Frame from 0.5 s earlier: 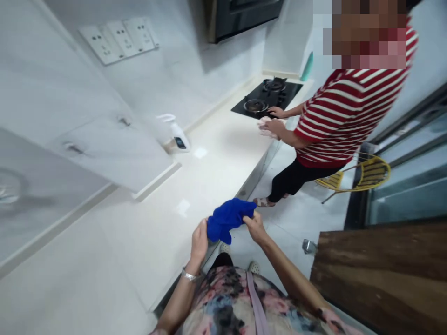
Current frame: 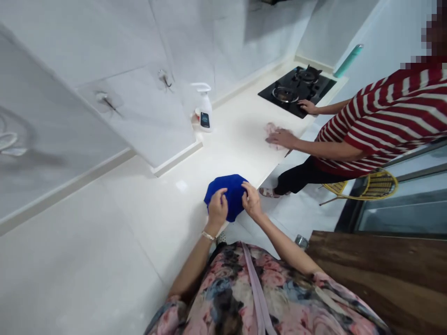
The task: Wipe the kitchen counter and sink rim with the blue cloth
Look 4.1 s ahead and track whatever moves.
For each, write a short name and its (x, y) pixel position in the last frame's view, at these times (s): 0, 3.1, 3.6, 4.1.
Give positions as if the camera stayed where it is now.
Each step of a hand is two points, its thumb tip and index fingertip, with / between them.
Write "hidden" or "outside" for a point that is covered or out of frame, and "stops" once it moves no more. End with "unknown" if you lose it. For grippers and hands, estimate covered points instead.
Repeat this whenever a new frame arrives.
blue cloth: (228, 194) (216, 193) (217, 189) (218, 198)
left hand: (222, 196)/(224, 190) (213, 202)/(215, 190) (216, 195)/(217, 183) (218, 213)/(219, 198)
right hand: (245, 194)/(241, 187) (216, 198)/(214, 186) (217, 194)/(217, 181) (221, 207)/(221, 193)

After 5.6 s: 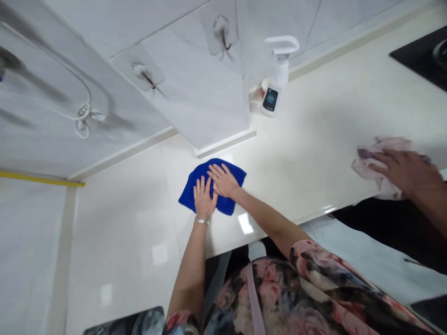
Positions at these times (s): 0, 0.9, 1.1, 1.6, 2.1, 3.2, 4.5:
blue cloth: (212, 185) (208, 195) (206, 192) (183, 182) (181, 158) (179, 172) (181, 170)
left hand: (215, 191)/(210, 178) (210, 197)/(209, 184) (212, 186)/(204, 177) (191, 174)/(184, 164) (190, 147)/(192, 140) (189, 166)/(193, 159) (192, 166)/(196, 158)
right hand: (214, 184)/(208, 172) (248, 220)/(240, 207) (253, 222)/(246, 211) (256, 213)/(250, 210) (256, 212)/(251, 210) (258, 223)/(251, 212) (259, 227)/(254, 213)

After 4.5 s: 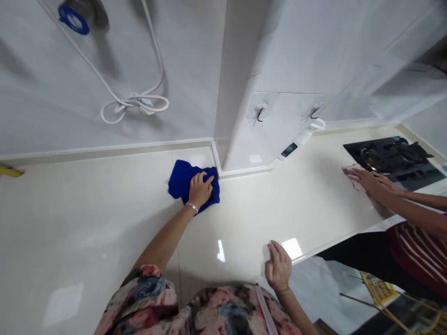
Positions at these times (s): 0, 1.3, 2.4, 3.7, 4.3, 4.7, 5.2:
blue cloth: (194, 184) (216, 196) (243, 195) (200, 194) (279, 170) (260, 171) (195, 152)
left hand: (209, 183)/(213, 176) (229, 195)/(232, 186) (247, 185)/(245, 182) (192, 196)/(191, 185) (276, 172)/(284, 170) (258, 170)/(265, 171) (194, 156)/(202, 150)

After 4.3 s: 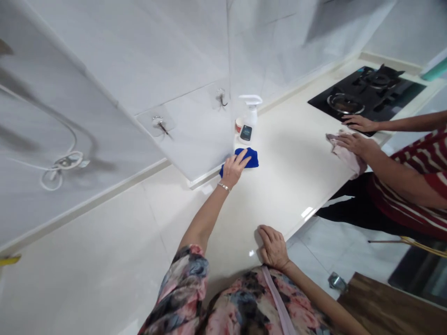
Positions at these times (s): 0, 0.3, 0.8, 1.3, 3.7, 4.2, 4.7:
blue cloth: (242, 160) (227, 169) (147, 182) (203, 153) (213, 72) (228, 216) (227, 238)
left hand: (239, 164)/(247, 158) (224, 169)/(232, 166) (148, 186)/(155, 177) (208, 146)/(210, 144) (227, 51)/(233, 57) (218, 200)/(221, 193) (223, 223)/(223, 215)

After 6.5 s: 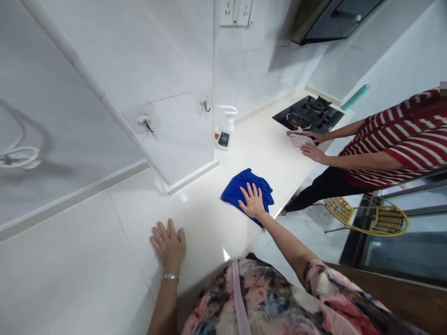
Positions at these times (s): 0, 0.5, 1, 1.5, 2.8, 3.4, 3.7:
blue cloth: (247, 194) (244, 175) (238, 174) (240, 174) (244, 150) (234, 142) (232, 144)
white spray bottle: (226, 131) (226, 131) (226, 131) (217, 132) (200, 136) stops
left hand: (180, 230)/(170, 221) (178, 231)/(168, 220) (174, 234)/(164, 224) (172, 235)/(164, 226) unknown
right hand: (239, 201)/(241, 188) (237, 173)/(239, 163) (235, 161)/(233, 155) (216, 148)/(218, 140) (239, 150)/(238, 142) (228, 145)/(225, 137) (227, 146)/(223, 139)

